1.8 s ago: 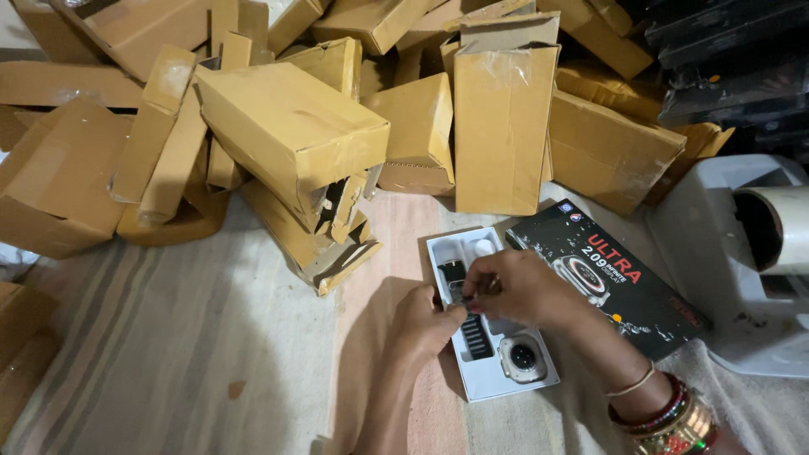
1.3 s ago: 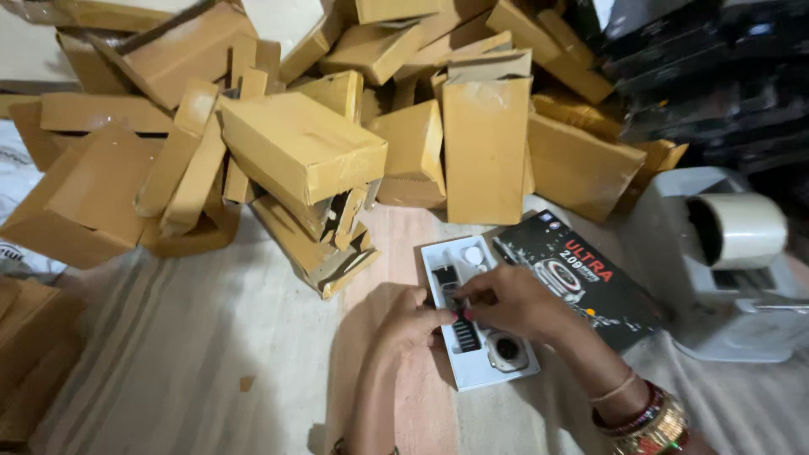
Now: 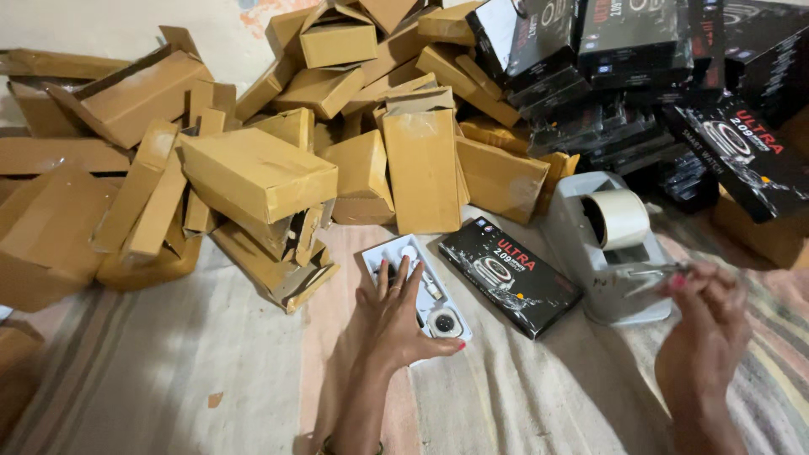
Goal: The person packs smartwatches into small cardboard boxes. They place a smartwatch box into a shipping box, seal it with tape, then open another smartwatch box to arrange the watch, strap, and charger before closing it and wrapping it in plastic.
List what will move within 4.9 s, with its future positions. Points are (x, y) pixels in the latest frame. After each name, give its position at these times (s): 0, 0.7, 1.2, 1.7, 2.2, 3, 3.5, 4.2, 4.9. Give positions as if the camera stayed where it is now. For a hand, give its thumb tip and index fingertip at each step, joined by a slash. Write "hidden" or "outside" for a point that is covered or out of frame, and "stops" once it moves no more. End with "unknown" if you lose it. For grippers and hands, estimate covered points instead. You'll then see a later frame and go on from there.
clear tape strip: (647, 274) (650, 296) (647, 296) (663, 311) (412, 275) (398, 289) (407, 288) hidden hidden
left hand: (460, 352)/(419, 263) (455, 343)/(421, 268) (441, 340)/(433, 300) (430, 314)/(406, 266) (397, 283)/(390, 260) (398, 297)/(387, 263) (402, 298)/(392, 275) (383, 307)/(392, 297) (387, 313)/(388, 295)
right hand: (678, 295)/(673, 307) (647, 323)/(645, 327) (644, 308)/(648, 322) (660, 322)/(649, 329) (425, 277)/(437, 286) (409, 299)/(414, 294) (418, 287)/(422, 277) (420, 299)/(417, 294) (427, 313)/(419, 298)

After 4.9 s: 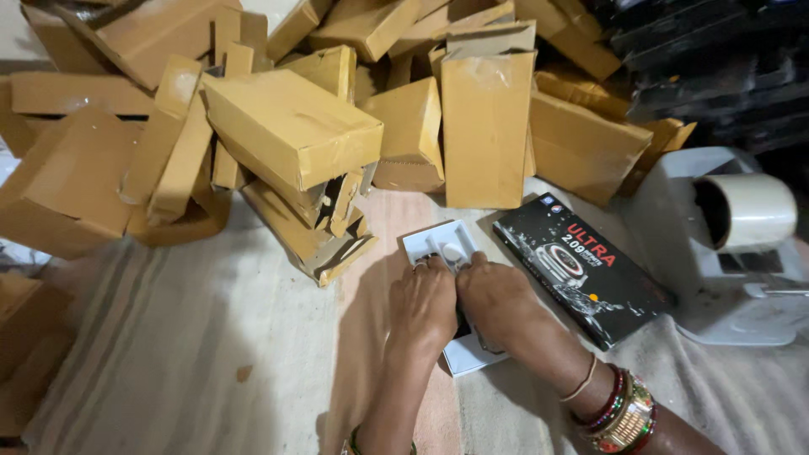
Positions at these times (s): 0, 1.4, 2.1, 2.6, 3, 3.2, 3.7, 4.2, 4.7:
clear tape strip: hidden (800, 289) (803, 320) (793, 303) (801, 325) (721, 370) (505, 328) (505, 322) (501, 321)
left hand: (435, 297)/(438, 275) (514, 367)/(481, 250) (509, 369)/(472, 258) (466, 303)/(479, 285) (472, 297)/(477, 273) (474, 272)/(467, 255) (496, 306)/(495, 302) (491, 298)/(494, 295) (483, 297)/(482, 293)
right hand: (483, 300)/(474, 282) outside (804, 356)/(798, 356) (794, 317)/(801, 329) outside/(808, 349) (753, 377)/(742, 366) (525, 341)/(515, 342) (601, 308)/(579, 324) (550, 330)/(547, 322)

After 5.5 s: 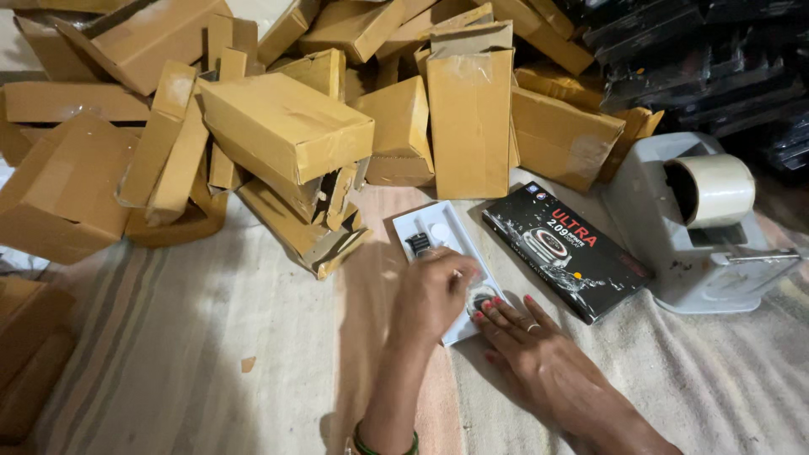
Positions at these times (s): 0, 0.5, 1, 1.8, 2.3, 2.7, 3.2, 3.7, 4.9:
white smartwatch box tray: (451, 269) (451, 269) (451, 269) (451, 269) (452, 270) (460, 334) (450, 333) stops
clear tape strip: hidden hidden hidden (731, 231) (776, 256) (774, 289) (488, 286) (462, 283) (464, 290)
left hand: (472, 272)/(473, 263) (473, 285)/(474, 287) (475, 285)/(476, 287) (419, 249)/(397, 230) (417, 264)/(401, 234) (440, 301)/(447, 268) (462, 282)/(460, 266) (475, 302)/(455, 262) (460, 352)/(439, 258)
right hand: (490, 354)/(486, 315) (497, 358)/(482, 319) (504, 368)/(484, 321) (768, 229)/(754, 237) outside/(795, 279) (761, 299)/(757, 301) (516, 306)/(505, 302) (485, 302)/(488, 289) (484, 312)/(482, 304)

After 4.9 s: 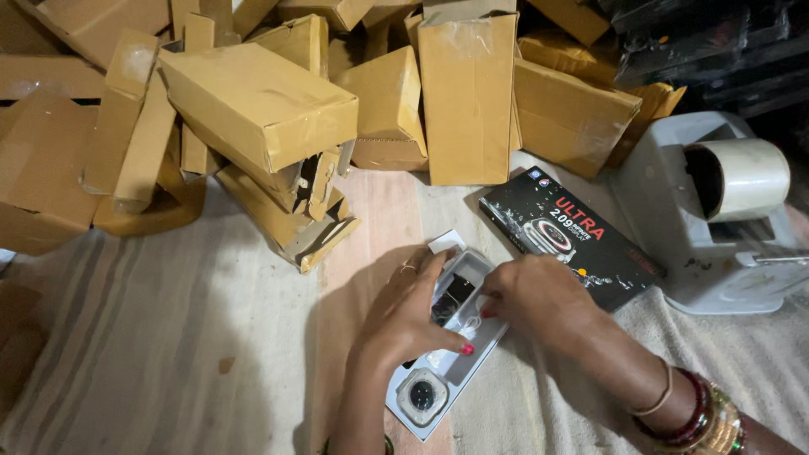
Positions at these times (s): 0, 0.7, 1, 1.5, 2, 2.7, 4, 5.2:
white smartwatch box tray: (453, 339) (452, 336) (412, 265) (418, 282) (414, 282) (414, 282) hidden hidden
black ULTRA smartwatch box lid: (569, 236) (564, 241) (571, 231) (594, 198) (581, 191) (551, 207) (449, 284) (509, 284)
white paper leaflet: (446, 241) (446, 241) (446, 241) (446, 241) (457, 245) (409, 255) hidden hidden
left hand: (463, 355)/(443, 249) (439, 297)/(420, 304) (387, 248)/(386, 235) (446, 263)/(410, 232) (475, 273)/(481, 277) (458, 295)/(432, 273) (390, 249)/(369, 250) (506, 313)/(489, 242)
right hand: (491, 310)/(490, 300) (551, 288)/(570, 200) (569, 270)/(601, 196) (643, 184)/(606, 198) (611, 184)/(576, 180) (579, 218)/(551, 197) (446, 355)/(431, 260) outside/(807, 232)

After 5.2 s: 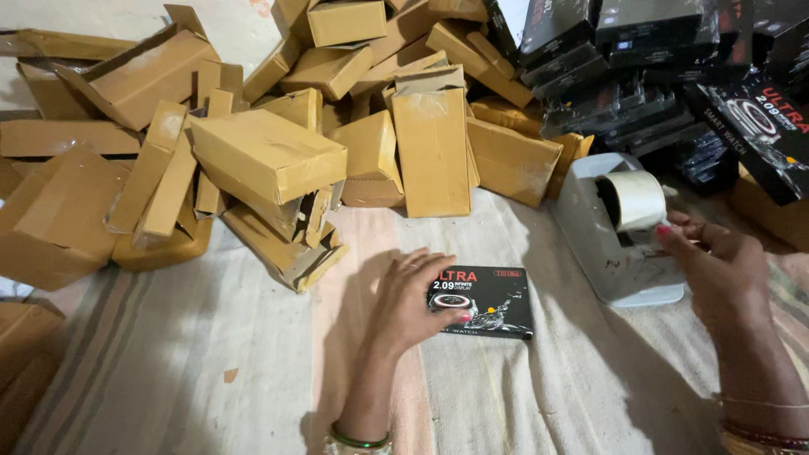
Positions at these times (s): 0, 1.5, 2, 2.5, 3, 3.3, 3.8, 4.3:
black ULTRA smartwatch box lid: (470, 301) (449, 330) (454, 327) (442, 327) (445, 325) stops
left hand: (463, 314)/(446, 260) (420, 340)/(432, 269) (425, 339)/(425, 260) (428, 341)/(439, 308) (435, 341)/(431, 315) (437, 326)/(415, 307) (433, 312)/(414, 297) (402, 341)/(404, 294)
right hand: (668, 234)/(664, 238) (436, 317)/(453, 259) (472, 286)/(475, 272) (475, 337)/(453, 317) (463, 317)/(461, 311) (427, 306)/(425, 295) (442, 302)/(427, 284) (460, 298)/(445, 285)

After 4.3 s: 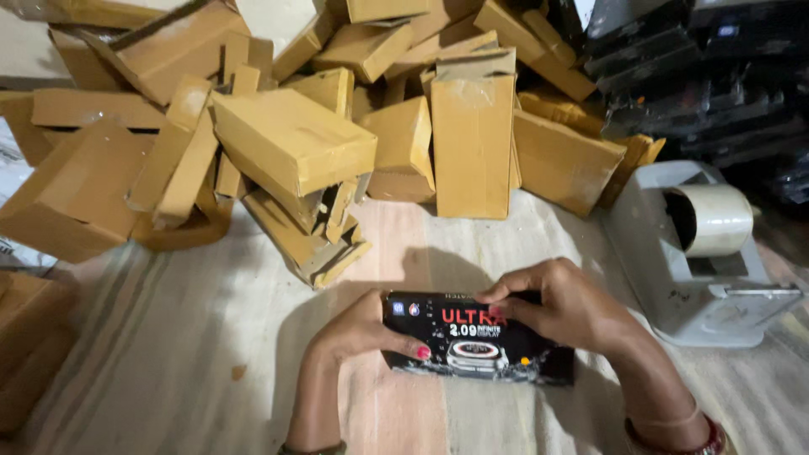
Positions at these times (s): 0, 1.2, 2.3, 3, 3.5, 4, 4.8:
black ULTRA smartwatch box lid: (478, 336) (485, 268) (484, 287) (453, 257) (673, 184) (647, 202) (588, 281)
open brown cardboard shipping box: hidden hidden outside (629, 353) (463, 344) (474, 357) (471, 354)
left hand: (425, 356)/(430, 301) (479, 281)/(472, 285) outside (537, 449)/(534, 429) (369, 425)/(367, 397) (422, 439)/(403, 414) (437, 403)/(417, 293)
right hand: (496, 315)/(479, 298) (510, 231)/(501, 245) (502, 249)/(513, 250) (504, 237)/(508, 234) (690, 204)/(724, 180) (692, 188)/(726, 148) (501, 380)/(483, 346)

